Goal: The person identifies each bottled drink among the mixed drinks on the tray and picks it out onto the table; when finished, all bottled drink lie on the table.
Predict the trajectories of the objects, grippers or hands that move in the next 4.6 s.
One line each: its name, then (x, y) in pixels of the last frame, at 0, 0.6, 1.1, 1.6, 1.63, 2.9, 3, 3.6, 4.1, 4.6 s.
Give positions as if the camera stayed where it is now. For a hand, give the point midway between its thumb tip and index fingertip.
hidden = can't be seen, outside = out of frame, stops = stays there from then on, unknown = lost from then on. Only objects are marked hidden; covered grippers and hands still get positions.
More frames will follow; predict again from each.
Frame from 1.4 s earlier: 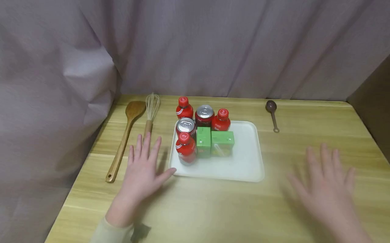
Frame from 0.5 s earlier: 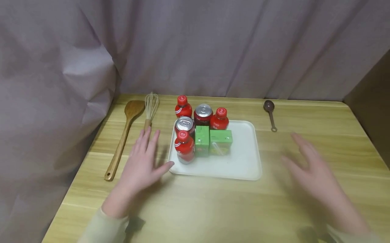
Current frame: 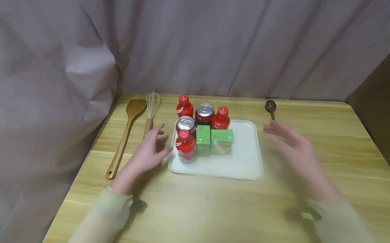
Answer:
red plastic drink bottle: (221, 121) (221, 121) (221, 121) (220, 120) (220, 120) (221, 120) (221, 120) (220, 120) (221, 120) (247, 116)
right hand: (276, 131) (255, 119) (236, 117) (227, 116) (227, 116) (226, 116) (226, 115) (226, 116) (227, 114) (258, 102)

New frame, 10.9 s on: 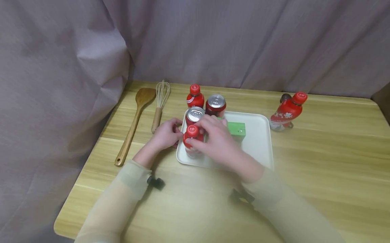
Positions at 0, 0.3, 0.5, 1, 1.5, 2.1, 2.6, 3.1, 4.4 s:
red plastic drink bottle: (193, 141) (193, 141) (194, 141) (193, 144) (201, 151) (242, 158) (291, 147) (296, 137) (295, 135)
right hand: (196, 137) (195, 136) (195, 135) (195, 138) (204, 147) (249, 150) (306, 137) (310, 127) (326, 114)

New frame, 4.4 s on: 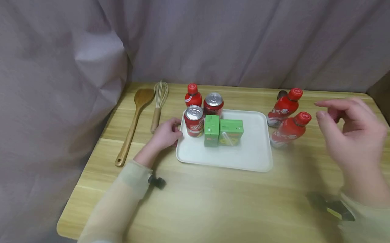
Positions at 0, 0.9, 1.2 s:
right hand: (320, 109) (206, 92) (200, 94)

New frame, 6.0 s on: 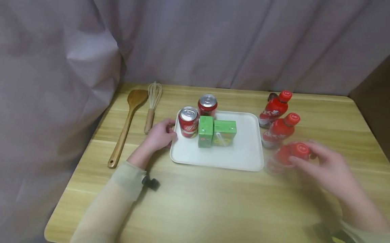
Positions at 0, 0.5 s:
right hand: (298, 151) (316, 156)

